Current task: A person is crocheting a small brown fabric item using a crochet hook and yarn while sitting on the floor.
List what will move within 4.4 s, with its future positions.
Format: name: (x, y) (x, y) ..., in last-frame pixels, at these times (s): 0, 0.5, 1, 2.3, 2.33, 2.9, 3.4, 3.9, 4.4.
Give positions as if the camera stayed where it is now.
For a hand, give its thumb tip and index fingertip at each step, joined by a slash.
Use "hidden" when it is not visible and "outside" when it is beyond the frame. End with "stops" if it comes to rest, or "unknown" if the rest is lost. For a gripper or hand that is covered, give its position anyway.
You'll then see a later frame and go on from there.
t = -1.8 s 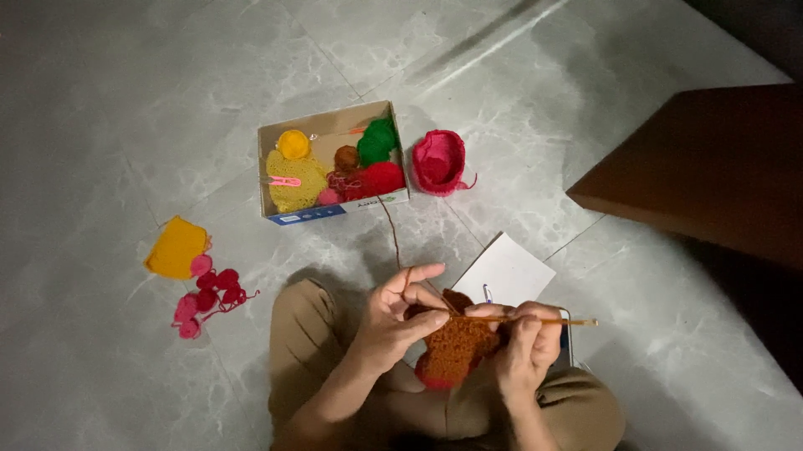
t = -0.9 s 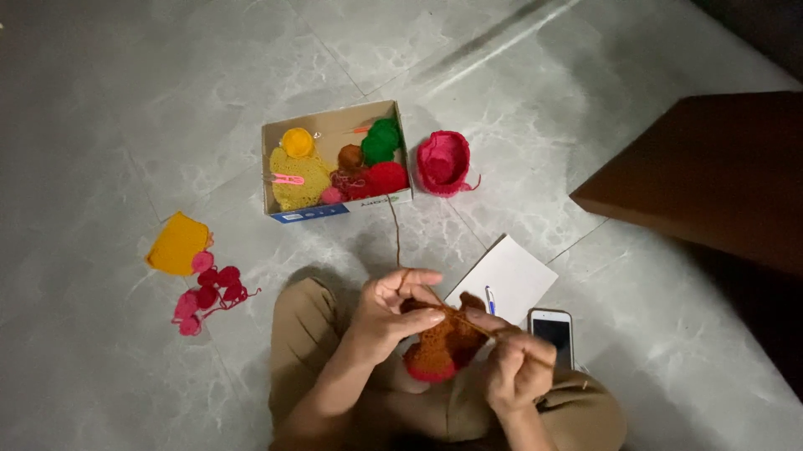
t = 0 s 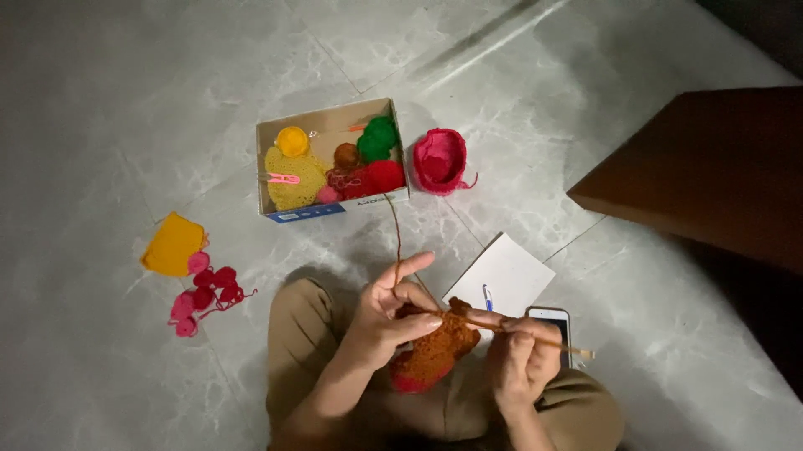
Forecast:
brown crochet piece with red tip: (432, 350) (452, 349) (431, 360) (440, 362) (439, 362) (426, 369) (440, 347) (445, 360) (450, 348)
gold crochet hook: (517, 335) (482, 341) (519, 324) (500, 304) (502, 302) (515, 304) (491, 311) (503, 319) (513, 320)
left hand: (437, 326)/(432, 258) (462, 339)/(449, 263) (429, 341)/(449, 282) (455, 327)/(433, 253) (454, 327)/(432, 252) (442, 334)/(447, 259) (453, 321)/(438, 252) (440, 330)/(442, 272) (436, 325)/(434, 267)
right hand: (520, 336)/(514, 330) (468, 339)/(468, 323) (526, 325)/(518, 323) (516, 299)/(498, 299) (518, 298)/(500, 298) (526, 305)/(513, 301) (493, 310)/(483, 305) (507, 320)/(500, 311) (516, 316)/(510, 316)

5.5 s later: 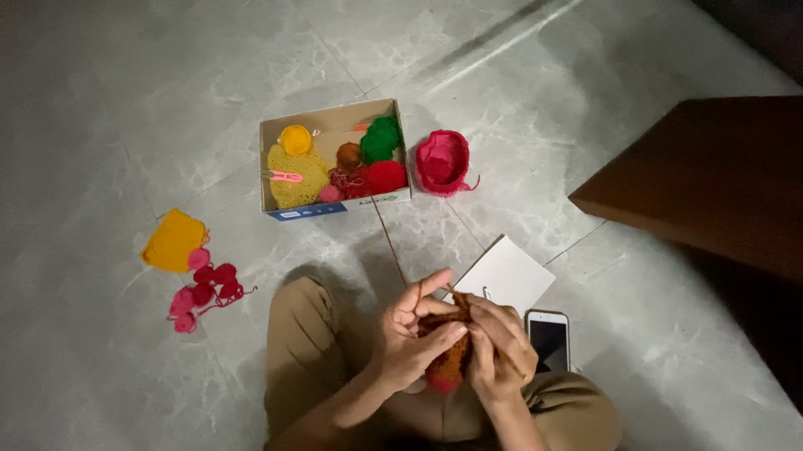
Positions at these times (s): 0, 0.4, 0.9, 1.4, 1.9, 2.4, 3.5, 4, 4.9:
brown crochet piece with red tip: (449, 352) (447, 366) (447, 347) (448, 346) (439, 350) (464, 374) (490, 370) (486, 377) (508, 406)
gold crochet hook: (487, 333) (512, 340) (520, 328) (524, 326) (512, 329) (508, 378) (536, 362) (545, 343) (602, 368)
left hand: (459, 335)/(449, 273) (447, 337)/(452, 264) (448, 330)/(450, 277) (458, 328)/(452, 273) (442, 326)/(446, 281) (460, 342)/(466, 286) (504, 359)/(498, 280) (511, 347)/(500, 263) (517, 394)/(532, 279)
right hand: (469, 324)/(475, 316) (507, 343)/(505, 335) (526, 326)/(516, 322) (535, 327)/(520, 320) (517, 330)/(515, 325) (501, 372)/(493, 385) (516, 348)/(523, 342) (552, 349)/(553, 340) (619, 370)/(600, 364)

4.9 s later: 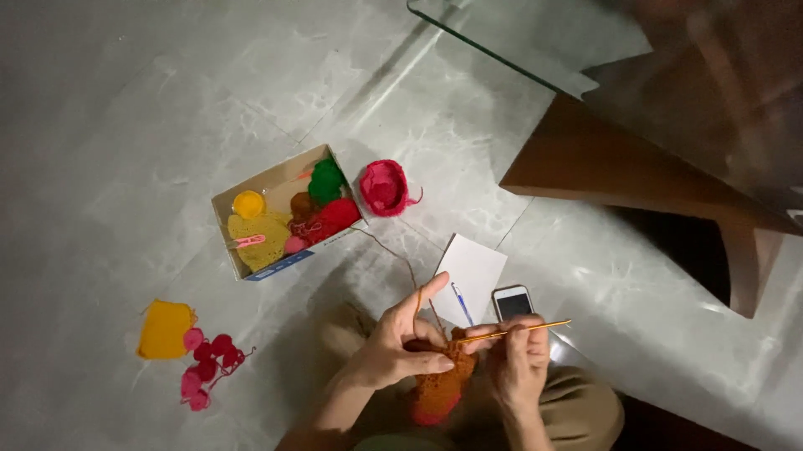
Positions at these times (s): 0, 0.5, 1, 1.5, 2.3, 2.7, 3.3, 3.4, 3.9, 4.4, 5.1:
brown crochet piece with red tip: (442, 381) (453, 378) (462, 363) (458, 370) (451, 365) (458, 368) (442, 369) (447, 364) (458, 380) (443, 379) (459, 357)
gold crochet hook: (511, 332) (489, 345) (502, 354) (523, 344) (533, 366) (490, 362) (530, 346) (520, 341) (501, 360) (518, 343) (493, 349)
left hand: (445, 371)/(447, 279) (463, 374)/(460, 289) (455, 360)/(453, 289) (450, 347)/(453, 292) (449, 349)/(457, 297) (464, 360)/(458, 297) (438, 350)/(455, 296) (451, 347)/(460, 293) (454, 363)/(474, 292) (426, 362)/(459, 320) (449, 339)/(455, 286)
right hand: (521, 331)/(510, 329) (501, 342)/(489, 340) (498, 362)/(498, 343) (537, 342)/(522, 339) (541, 370)/(532, 364) (477, 352)/(477, 341) (538, 343)/(528, 342) (530, 340)/(523, 335) (497, 360)/(489, 348) (534, 339)/(528, 334) (489, 357)/(488, 344)

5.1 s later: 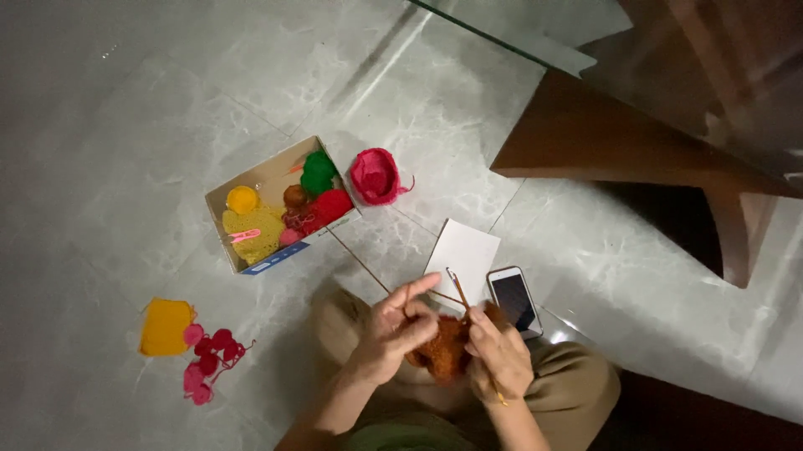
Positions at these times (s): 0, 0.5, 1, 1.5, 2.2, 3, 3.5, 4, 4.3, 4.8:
brown crochet piece with red tip: (445, 347) (441, 355) (441, 358) (438, 345) (441, 372) (445, 356) (430, 363) (446, 339) (449, 354) (441, 374)
gold crochet hook: (478, 336) (503, 328) (470, 344) (514, 344) (502, 350) (473, 334) (512, 333) (501, 346) (516, 346) (502, 331)
left hand: (433, 331)/(436, 277) (424, 323)/(427, 282) (435, 345)/(437, 279) (424, 333)/(429, 290) (430, 352)/(448, 286) (453, 343)/(433, 271) (421, 346)/(440, 279) (454, 355)/(440, 275) (442, 345)/(426, 267) (435, 345)/(446, 281)
right hand: (475, 344)/(473, 331) (521, 328)/(502, 326) (465, 351)/(461, 341) (530, 346)/(517, 338) (495, 353)/(487, 340) (463, 332)/(467, 319) (523, 329)/(510, 328) (499, 350)/(490, 338) (521, 351)/(510, 338) (523, 326)/(512, 325)

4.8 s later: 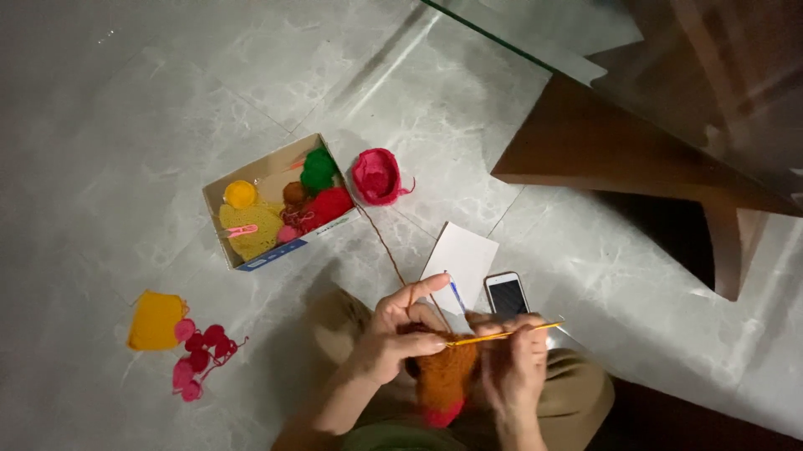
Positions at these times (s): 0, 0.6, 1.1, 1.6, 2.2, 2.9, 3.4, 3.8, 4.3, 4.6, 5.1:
brown crochet piece with red tip: (443, 376) (451, 353) (451, 371) (453, 346) (439, 360) (451, 330) (434, 346) (448, 362) (430, 373) (448, 355) (452, 350)
gold crochet hook: (504, 335) (489, 340) (501, 333) (488, 355) (507, 368) (471, 339) (514, 340) (474, 338) (515, 338) (492, 326) (483, 341)
left hand: (438, 347)/(449, 282) (433, 337)/(440, 283) (435, 338)/(445, 294) (435, 327)/(428, 286) (431, 337)/(438, 286) (457, 342)/(418, 266) (436, 329)/(432, 273) (445, 344)/(434, 267) (415, 354)/(444, 312) (446, 341)/(446, 280) (436, 341)/(440, 287)
right hand: (526, 330)/(514, 328) (487, 342)/(484, 334) (523, 330)/(506, 328) (489, 367)/(485, 367) (511, 380)/(508, 368) (464, 348)/(466, 336) (532, 340)/(522, 338) (471, 345)/(473, 334) (534, 334)/(521, 332) (503, 329)/(491, 323) (480, 347)/(483, 340)

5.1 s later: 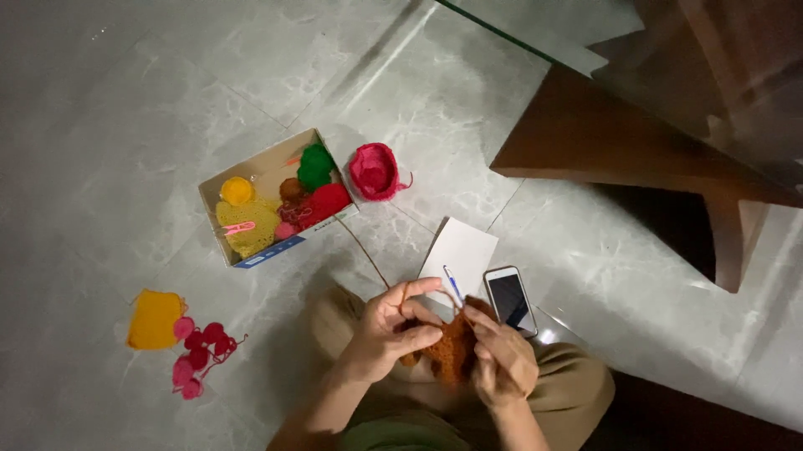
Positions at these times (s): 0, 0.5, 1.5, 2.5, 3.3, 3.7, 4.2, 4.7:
brown crochet piece with red tip: (452, 347) (450, 363) (447, 339) (429, 350) (428, 367) (442, 353) (450, 345) (451, 367)
gold crochet hook: (483, 338) (507, 330) (508, 349) (510, 332) (508, 337) (478, 318) (484, 332) (491, 322)
left hand: (435, 339)/(440, 284) (428, 334)/(437, 286) (425, 328)/(430, 302) (428, 333)/(431, 274) (413, 347)/(443, 274) (450, 340)/(452, 272) (437, 328)/(438, 276) (433, 335)/(439, 269)
right hand: (480, 344)/(483, 336) (525, 327)/(512, 326) (523, 353)/(521, 348) (525, 330)/(515, 327) (522, 340)/(509, 333) (493, 318)/(477, 316) (475, 337)/(478, 329) (512, 319)/(500, 314)

